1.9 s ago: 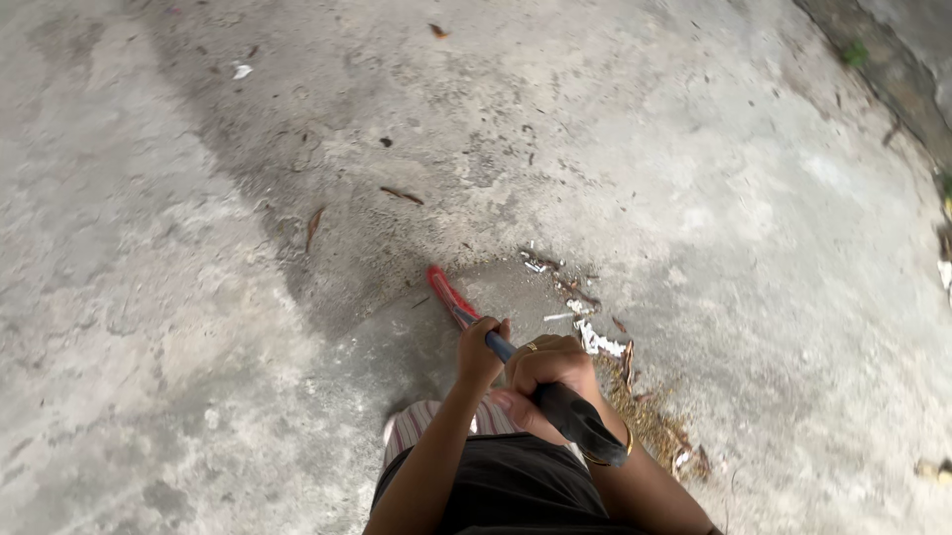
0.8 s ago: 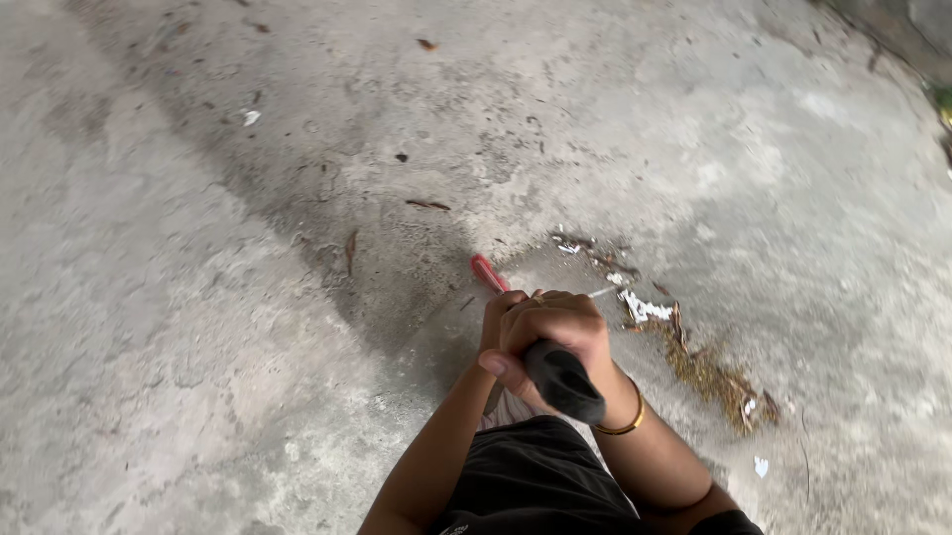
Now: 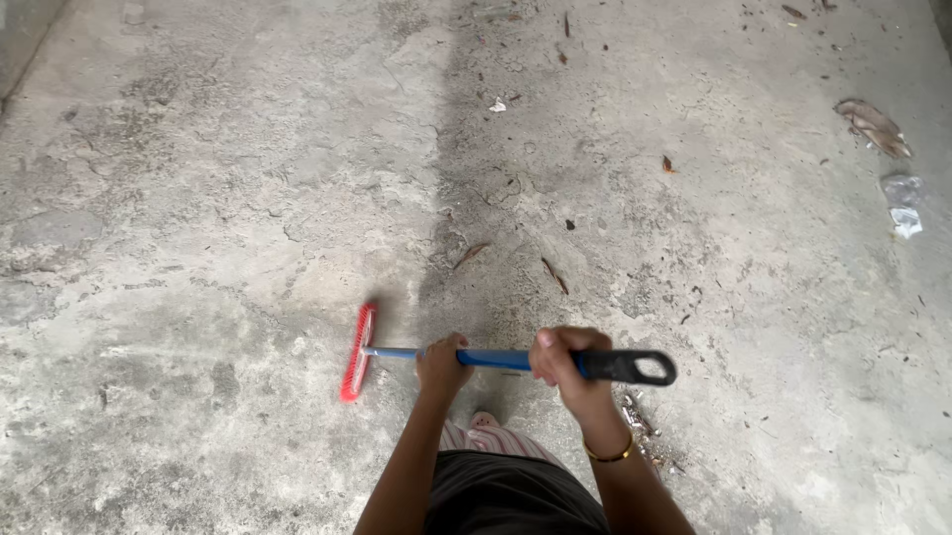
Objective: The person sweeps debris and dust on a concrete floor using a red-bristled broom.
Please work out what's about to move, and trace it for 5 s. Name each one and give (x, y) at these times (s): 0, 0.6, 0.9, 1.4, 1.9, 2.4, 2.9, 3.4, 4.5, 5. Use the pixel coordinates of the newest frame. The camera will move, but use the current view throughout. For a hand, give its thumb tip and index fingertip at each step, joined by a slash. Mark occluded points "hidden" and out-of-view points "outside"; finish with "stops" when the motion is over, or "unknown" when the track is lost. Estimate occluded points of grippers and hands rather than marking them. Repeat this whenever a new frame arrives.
red-bristled broom with blue handle: (483, 358) (568, 354) (596, 362) (520, 347) (577, 359) (630, 348) (525, 349) (570, 345) (531, 347) (567, 359)
left hand: (471, 351)/(467, 341) (580, 360)/(582, 353) (598, 357)/(590, 358) (502, 345)/(497, 344) (579, 368)/(585, 359) (630, 350)/(630, 351) (499, 355)/(495, 354) (576, 360)/(575, 347) (522, 343)/(515, 343) (579, 382)/(574, 383)
right hand: (544, 332)/(556, 368) (548, 354)/(588, 383) (562, 352)/(602, 382) (603, 313)/(617, 357) (605, 347)/(617, 389) (658, 343)/(674, 380) (612, 306)/(618, 351) (567, 339)/(596, 376) (582, 350)/(611, 378) (495, 403)/(523, 418)

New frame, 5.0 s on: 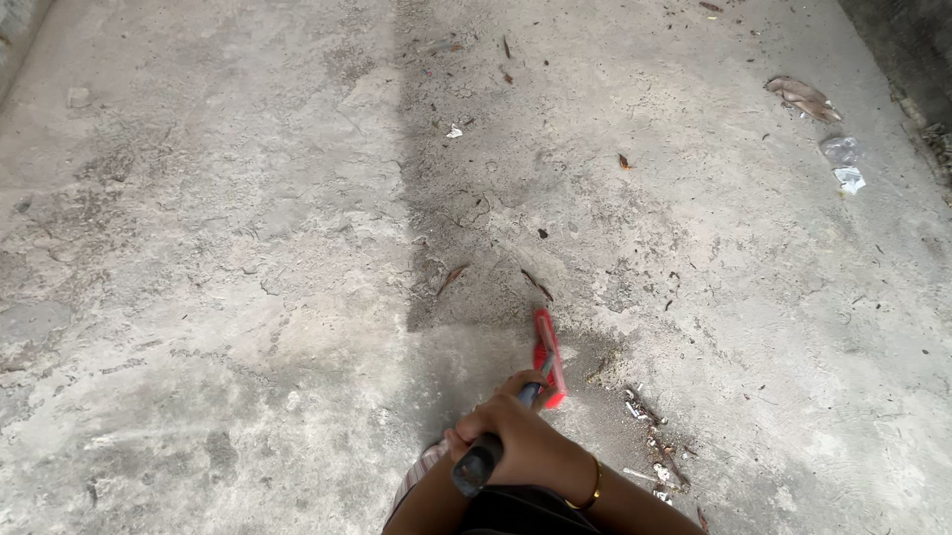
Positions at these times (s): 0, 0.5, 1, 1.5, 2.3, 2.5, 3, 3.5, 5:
red-bristled broom with blue handle: (530, 391) (567, 377) (493, 395) (521, 392) (516, 368) (514, 368) (537, 342) (494, 350) (499, 336)
left hand: (550, 415)/(546, 417) (568, 366)/(554, 384) (487, 396)/(484, 394) (545, 402)/(545, 393) (538, 370)/(533, 377) (539, 371)/(531, 380) (543, 335)/(530, 356) (490, 356)/(498, 357) (500, 346)/(507, 345)
right hand: (449, 446)/(480, 458) (609, 376)/(653, 408) (524, 383)/(557, 417) (471, 430)/(504, 449) (492, 383)/(529, 387) (493, 383)/(527, 382) (613, 334)/(618, 353) (531, 320)/(557, 354) (512, 314)/(552, 336)

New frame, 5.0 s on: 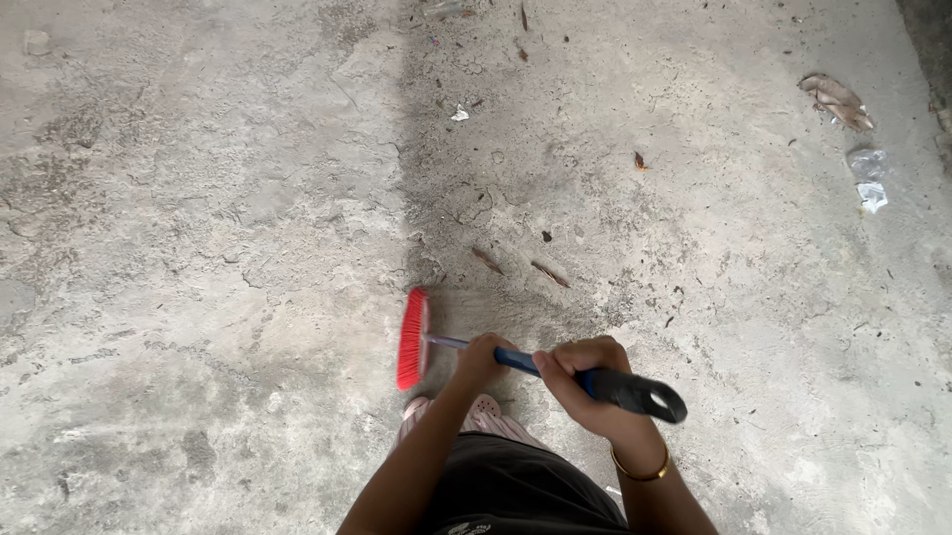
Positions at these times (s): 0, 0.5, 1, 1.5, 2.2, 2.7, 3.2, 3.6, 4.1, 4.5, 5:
red-bristled broom with blue handle: (513, 360) (555, 352) (546, 343) (525, 366) (568, 352) (515, 348) (549, 360) (596, 356) (573, 343) (518, 351) (535, 346)
left hand: (508, 358)/(516, 357) (561, 358)/(570, 350) (517, 339)/(523, 333) (528, 366)/(526, 371) (580, 354)/(579, 346) (490, 349)/(485, 350) (555, 359)/(549, 358) (602, 355)/(598, 359) (547, 338)/(542, 349) (507, 353)/(504, 348) (554, 365)/(549, 366)
right hand: (538, 359)/(584, 389) (499, 384)/(536, 398) (623, 326)/(660, 361) (549, 379)/(595, 405) (541, 404)/(597, 412) (589, 324)/(616, 355) (573, 379)/(598, 378) (530, 395)/(552, 381) (658, 329)/(684, 364) (553, 342)/(587, 371) (500, 375)/(536, 381)

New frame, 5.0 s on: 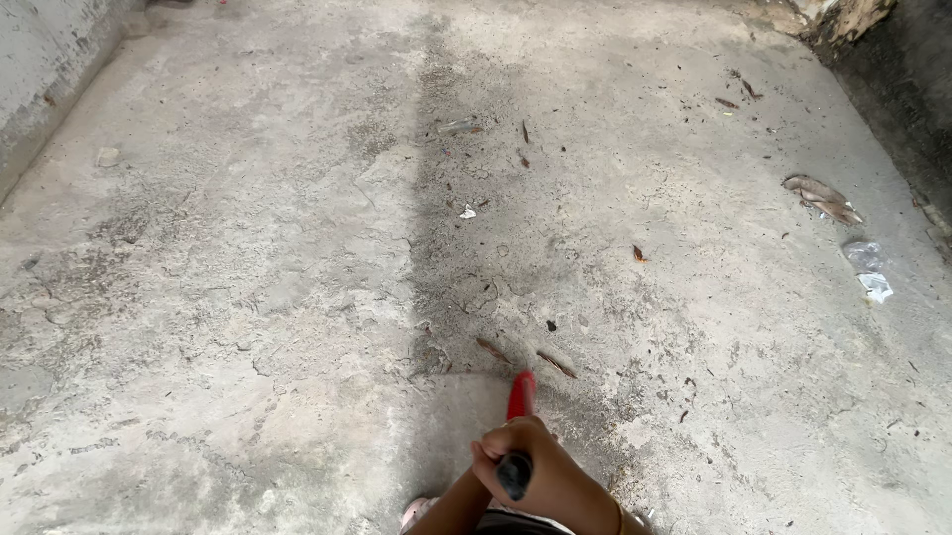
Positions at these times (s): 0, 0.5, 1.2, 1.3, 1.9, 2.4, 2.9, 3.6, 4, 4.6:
red-bristled broom with blue handle: (518, 428) (531, 415) (472, 371) (471, 381) (561, 384) (555, 364) (507, 374) (561, 356) (519, 356) (533, 374)
left hand: (545, 451)/(540, 453) (560, 432)/(549, 441) (463, 378)/(454, 382) (461, 395)/(458, 391) (589, 397)/(576, 405) (549, 371)/(530, 392) (510, 397)/(513, 394) (576, 360)/(561, 375) (509, 366)/(493, 388) (549, 397)/(548, 389)
right hand: (471, 454)/(507, 461) (469, 431)/(511, 448) (529, 331)/(551, 365) (522, 338)/(547, 371) (532, 370)/(571, 385) (608, 329)/(639, 358) (512, 346)/(556, 370) (542, 356)/(588, 364) (601, 307)/(609, 340) (501, 353)/(529, 377)

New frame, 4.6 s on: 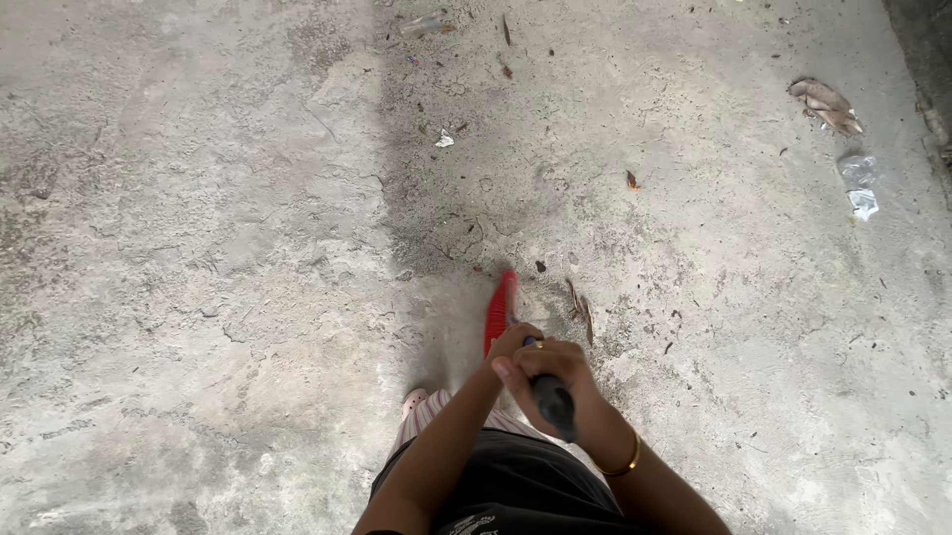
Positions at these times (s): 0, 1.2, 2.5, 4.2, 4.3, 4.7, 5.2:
red-bristled broom with blue handle: (530, 345) (508, 353) (505, 333) (502, 288) (524, 292) (483, 292) (494, 278)
left hand: (543, 348)/(541, 338) (502, 352)/(515, 334) (492, 335)/(491, 335) (488, 292)/(506, 306) (548, 278)/(527, 297) (469, 290)/(473, 296) (491, 286)/(488, 276)
right hand: (500, 361)/(535, 389) (545, 351)/(566, 385) (552, 313)/(570, 354) (467, 300)/(507, 313) (498, 291)/(532, 306) (578, 250)/(597, 283) (525, 249)/(544, 280)

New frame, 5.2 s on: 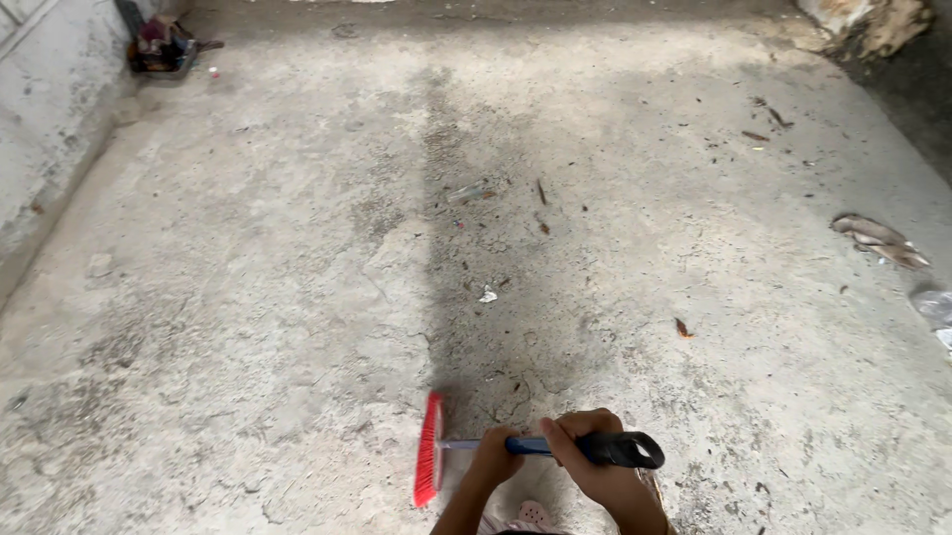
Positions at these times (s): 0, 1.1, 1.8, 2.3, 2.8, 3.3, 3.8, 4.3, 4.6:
red-bristled broom with blue handle: (521, 446) (518, 463) (539, 457) (571, 445) (509, 468) (542, 438) (548, 432) (502, 449) (529, 439)
left hand: (522, 448)/(518, 437) (500, 465)/(496, 470) (575, 468)/(571, 470) (558, 443)/(553, 452) (508, 475)/(507, 473) (564, 470)/(558, 474) (535, 427)/(523, 439) (513, 459)/(506, 455) (554, 450)/(548, 451)
right hand: (544, 426)/(566, 460) (582, 433)/(612, 473) (489, 475)/(530, 493) (616, 433)/(658, 475) (523, 458)/(548, 486) (466, 482)/(490, 495) (595, 418)/(637, 454) (519, 439)/(546, 468) (503, 459)/(532, 475)

